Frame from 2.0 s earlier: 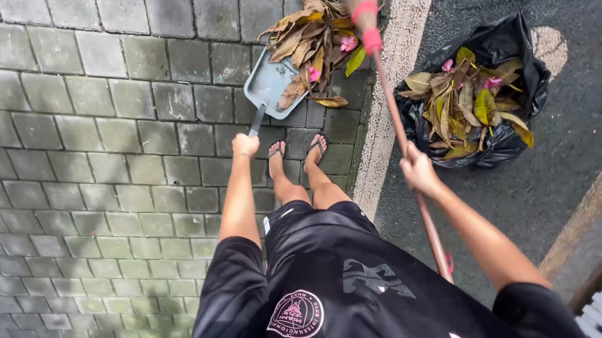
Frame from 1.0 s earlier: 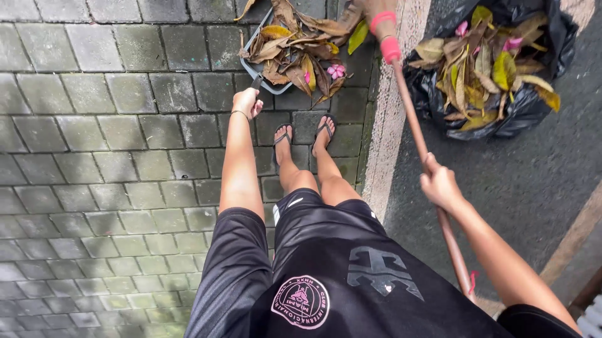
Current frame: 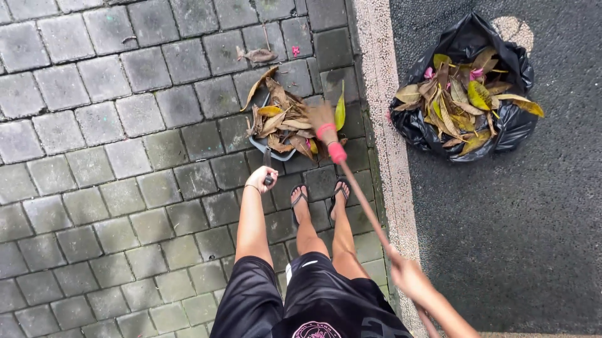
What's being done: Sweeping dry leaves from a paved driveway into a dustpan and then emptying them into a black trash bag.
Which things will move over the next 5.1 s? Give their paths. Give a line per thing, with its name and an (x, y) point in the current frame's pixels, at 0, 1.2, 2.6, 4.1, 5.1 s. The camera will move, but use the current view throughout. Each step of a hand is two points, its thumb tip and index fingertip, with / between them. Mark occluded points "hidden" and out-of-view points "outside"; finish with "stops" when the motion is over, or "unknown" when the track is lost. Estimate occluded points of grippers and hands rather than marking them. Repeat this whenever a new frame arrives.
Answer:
straw broom with pink collar and wooden handle: (369, 211) (540, 269) (554, 277) (311, 107) (336, 109)
gray long-handled dustpan: (273, 136) (540, 109) (583, 86) (250, 191) (264, 139)
pile of dry brown leaves: (284, 120) (492, 67) (456, 109) stops
long curved brown leaf: (260, 84) (260, 84) (260, 84) (260, 84) (294, 128)
left hand: (276, 172)/(273, 172) (478, 185)/(477, 172) (461, 192)/(472, 163) (260, 223)/(257, 222) (254, 161)/(254, 165)
right hand: (396, 267)/(386, 249) outside/(545, 335) outside (334, 140)/(330, 123) (367, 156)/(361, 145)

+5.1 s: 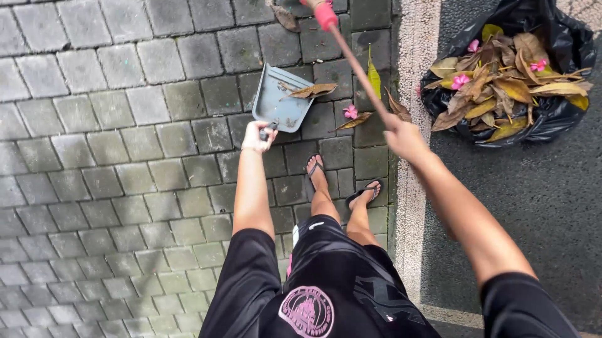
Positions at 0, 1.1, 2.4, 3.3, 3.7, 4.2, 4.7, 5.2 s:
straw broom with pink collar and wooden handle: (362, 77) (342, 59) (372, 121) (396, 89) (377, 170) (428, 169) (294, 201) (354, 226)
gray long-handled dustpan: (281, 101) (264, 96) (257, 93) (297, 86) (298, 83) (295, 90) (280, 91) (290, 99)
yellow-green leaf: (373, 77) (373, 77) (373, 77) (373, 77) (373, 77) (373, 77) (297, 82) (299, 99)
long curved brown leaf: (314, 91) (292, 87) (286, 94) (313, 88) (310, 96) (306, 106) (317, 111) (304, 117)
curled brown leaf: hidden (301, 87) (299, 93) (324, 94) (330, 87) (320, 113) (324, 120) (308, 126)
gray-brown dry leaf: (284, 17) (284, 17) (262, 84) (295, 78) (283, 88) (273, 89) stops
left hand: (269, 124)/(268, 128) (236, 143)/(235, 146) (225, 128)/(226, 129) (264, 116)/(262, 117) (273, 110)/(272, 111) (242, 115)/(246, 115) (264, 116)/(261, 114) (241, 111)/(238, 106)
right hand: (388, 132)/(383, 120) (348, 88)/(346, 85) (391, 178)/(389, 162) (402, 127)/(401, 119) (423, 247)/(413, 220) (428, 238)/(438, 220) (288, 282)/(297, 257) (322, 288)/(336, 276)

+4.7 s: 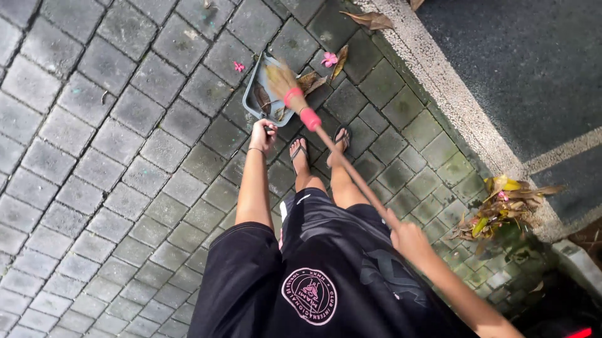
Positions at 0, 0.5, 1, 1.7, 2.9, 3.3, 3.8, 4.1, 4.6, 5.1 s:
straw broom with pink collar and wooden handle: (350, 169) (415, 149) (372, 170) (378, 155) (445, 168) (541, 157) (542, 72) (529, 68) outside outside
gray long-handled dustpan: (267, 94) (280, 93) (308, 81) (310, 76) (337, 59) outside outside outside outside outside
yellow-green leaf: (276, 77) (279, 86) (311, 77) (296, 73) (303, 62) outside outside outside stops
long curved brown leaf: (306, 81) (306, 95) (314, 86) (325, 73) (370, 62) outside hidden hidden hidden hidden
curled brown leaf: (317, 84) (314, 100) hidden hidden hidden hidden hidden hidden hidden hidden
gray-brown dry leaf: (262, 98) (268, 96) (301, 78) (298, 77) hidden hidden hidden hidden hidden hidden
broad brown leaf: (370, 20) (370, 20) (370, 20) (335, 76) (331, 44) outside hidden hidden hidden hidden
small orange-brown leaf: (340, 62) (340, 62) hidden hidden (317, 72) outside hidden hidden hidden hidden
pink flower: (329, 59) (329, 59) (335, 54) (354, 38) (325, 44) outside outside outside stops
left hand: (272, 123)/(268, 124) (253, 135)/(248, 133) (294, 124)/(295, 124) (293, 120)/(293, 120) (301, 103)/(297, 103) (386, 34)/(377, 23) (435, 18)/outside outside outside outside
right hand: (396, 232)/(388, 210) (428, 218)/(432, 199) (396, 240)/(395, 220) (386, 214)/(389, 198) (454, 279)/(466, 252) (508, 233)/(520, 215) (530, 143)/(535, 129) (510, 128)/(509, 136) (580, 149)/(579, 151) (575, 161)/(574, 158)

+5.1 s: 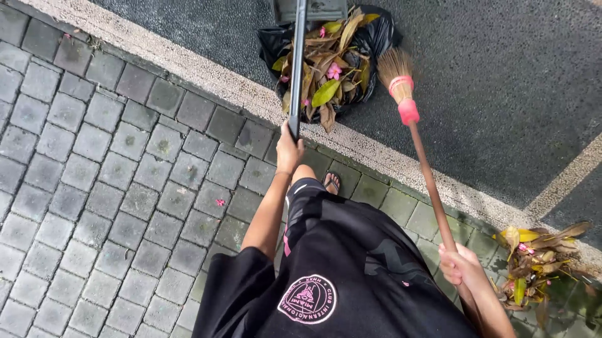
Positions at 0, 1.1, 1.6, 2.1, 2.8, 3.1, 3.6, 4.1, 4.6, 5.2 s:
straw broom with pink collar and wooden handle: (428, 175) (292, 190) (333, 226) (324, 249) (376, 230) (392, 260) (412, 273) (381, 252) (391, 284) (355, 260)
gray long-handled dustpan: (307, 11) (218, 211) (221, 200) (239, 186) (198, 221) (237, 221) (288, 203) (310, 196) (301, 203) (276, 220)
pink flower: hidden hidden hidden hidden hidden hidden (346, 162) (331, 168) (322, 178) hidden
left hand: (298, 139)/(289, 121) (211, 265)/(210, 267) (220, 258)/(218, 261) (228, 246)/(225, 248) (198, 268)/(197, 272) (226, 256)/(222, 260) (269, 240)/(265, 243) (292, 208)/(288, 216) (281, 233)/(282, 236) (269, 244)/(271, 246)
right hand: (439, 253)/(440, 250) (305, 221)/(310, 234) (349, 276)/(355, 283) (349, 312)/(356, 313) (401, 271)/(389, 249) (416, 307)/(414, 282) outside/(440, 319) (403, 312)/(402, 293) outside (383, 320)/(386, 306)

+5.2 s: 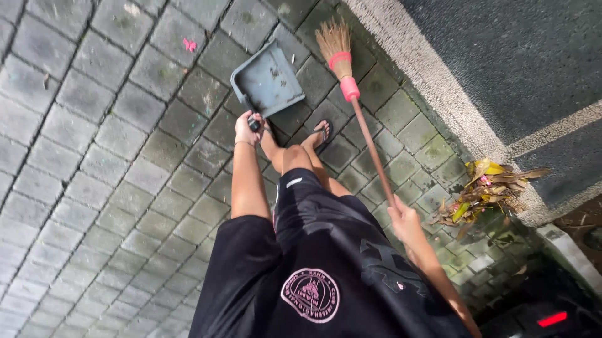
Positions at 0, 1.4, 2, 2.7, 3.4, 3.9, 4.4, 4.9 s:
straw broom with pink collar and wooden handle: (371, 146) (283, 176) (227, 109) (352, 164) (464, 135) (433, 107) (361, 130) (365, 198)
gray long-handled dustpan: (267, 82) (202, 85) (157, 91) (171, 40) outside outside outside outside
pink flower: hidden (196, 95) (153, 106) (153, 51) outside hidden hidden hidden
small dark pink blossom: (189, 44) (189, 44) (189, 44) (209, 61) outside hidden hidden hidden
left hand: (252, 111)/(254, 114) (190, 130)/(195, 133) (155, 139)/(162, 140) (156, 85)/(153, 92) outside outside outside outside
right hand: (388, 213)/(391, 200) (342, 280)/(341, 249) (274, 164)/(265, 141) (377, 241)/(381, 246) (466, 141)/(459, 150) (433, 99)/(428, 103) (363, 122)/(355, 125) (368, 192)/(362, 196)

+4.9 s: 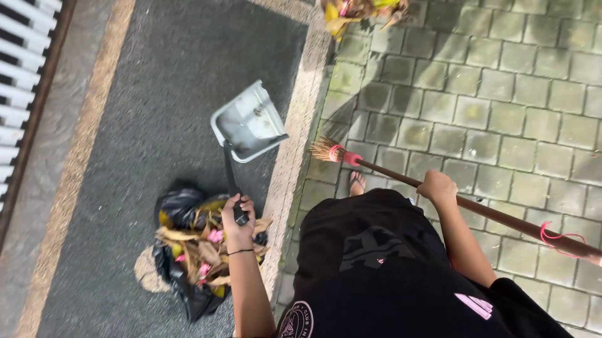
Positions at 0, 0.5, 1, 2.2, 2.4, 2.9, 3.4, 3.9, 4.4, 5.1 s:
straw broom with pink collar and wooden handle: (428, 188) (456, 110) (449, 19) outside outside outside outside outside outside outside
gray long-handled dustpan: (247, 122) (334, 73) (343, 46) outside outside outside outside outside outside outside
left hand: (240, 196)/(239, 199) (309, 91)/(309, 96) (330, 16)/(327, 21) outside outside outside outside outside outside outside/(403, 1)
right hand: (421, 190)/(428, 188) (461, 124)/(463, 132) (454, 39)/(458, 46) outside outside outside outside outside outside outside

